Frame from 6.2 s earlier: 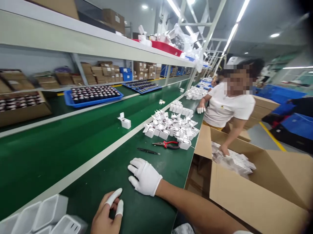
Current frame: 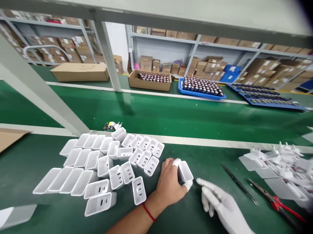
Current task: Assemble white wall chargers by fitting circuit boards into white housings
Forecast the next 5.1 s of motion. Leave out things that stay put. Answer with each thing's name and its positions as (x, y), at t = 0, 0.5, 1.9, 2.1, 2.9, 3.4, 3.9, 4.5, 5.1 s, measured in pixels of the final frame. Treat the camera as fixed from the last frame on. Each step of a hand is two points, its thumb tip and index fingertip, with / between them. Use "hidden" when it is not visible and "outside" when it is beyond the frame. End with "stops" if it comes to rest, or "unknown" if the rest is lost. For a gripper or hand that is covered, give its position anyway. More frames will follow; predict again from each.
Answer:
white charger housing: (185, 172) (186, 174) (187, 174) (187, 173) (187, 178) (190, 178) (190, 183) (189, 184) (190, 186)
circuit board with white plug cap: (111, 127) (111, 127) (208, 178) (208, 175) (201, 176) (214, 176) (199, 181) (196, 181) (196, 181)
left hand: (185, 182)/(181, 164) (184, 183)/(182, 170) (188, 182)/(184, 161) (188, 181)/(185, 162) (189, 187)/(186, 168) (202, 201)/(188, 167) (191, 191)/(190, 168) (191, 192)/(191, 172) (189, 192)/(193, 178)
right hand: (201, 187)/(195, 181) (158, 128)/(160, 120) (216, 173)/(211, 160) (219, 169)/(221, 161) (204, 186)/(221, 157) (216, 183)/(232, 158) (199, 194)/(214, 159) (196, 195)/(211, 160) (196, 195)/(211, 161)

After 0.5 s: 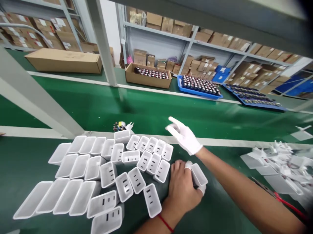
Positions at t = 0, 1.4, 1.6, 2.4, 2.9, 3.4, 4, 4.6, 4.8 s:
white charger housing: (198, 175) (200, 175) (199, 175) (200, 179) (204, 180) (203, 185) (202, 186) stops
circuit board with white plug cap: (121, 127) (221, 179) (219, 175) (218, 178) (230, 177) (217, 183) (213, 183) stops
left hand: (197, 185)/(193, 171) (201, 183)/(195, 162) (200, 182)/(196, 163) (202, 189)/(198, 169) (218, 203)/(202, 168) (205, 193)/(201, 169) (204, 194)/(203, 173) (202, 194)/(205, 179) (202, 194)/(206, 178)
right hand: (169, 128)/(168, 119) (229, 173)/(222, 160) (231, 169)/(231, 161) (226, 190)/(236, 157) (235, 186)/(245, 159) (221, 198)/(230, 160) (215, 198)/(227, 161) stops

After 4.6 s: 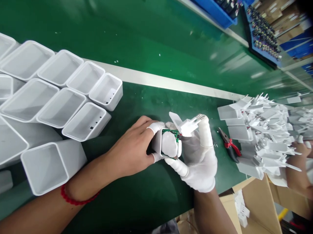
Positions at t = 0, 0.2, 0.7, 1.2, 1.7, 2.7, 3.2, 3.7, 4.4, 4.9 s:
white charger housing: (158, 143) (158, 143) (159, 143) (159, 144) (162, 140) (179, 130) (183, 127) (170, 141) (168, 139) (208, 121)
circuit board with white plug cap: (170, 143) (170, 143) (171, 143) (170, 143) (167, 138) (188, 126) (184, 116) (170, 138) (165, 132) (215, 95)
left hand: (156, 150)/(165, 134) (156, 150)/(166, 133) (155, 150)/(166, 131) (158, 151)/(166, 132) (161, 147)/(163, 129) (147, 135)/(157, 119) (148, 132)/(157, 120) (156, 141)/(160, 114) (156, 140)/(162, 115) (152, 133)/(153, 107)
right hand: (166, 159)/(204, 115) (166, 159)/(202, 115) (168, 160)/(203, 117) (177, 164)/(197, 114) (174, 148)/(189, 120) (189, 140)/(195, 127) (195, 142)/(207, 121) (167, 143)/(178, 124) (165, 148)/(169, 134) (216, 121)/(205, 113)

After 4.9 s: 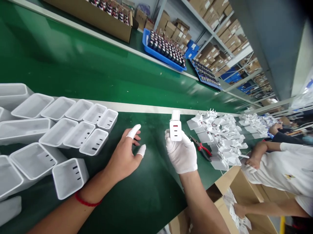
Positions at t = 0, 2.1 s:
white charger housing: (176, 131) (194, 123)
left hand: (142, 146)/(140, 127) (137, 143)/(141, 134)
right hand: (180, 130)/(173, 126) (191, 123)/(195, 120)

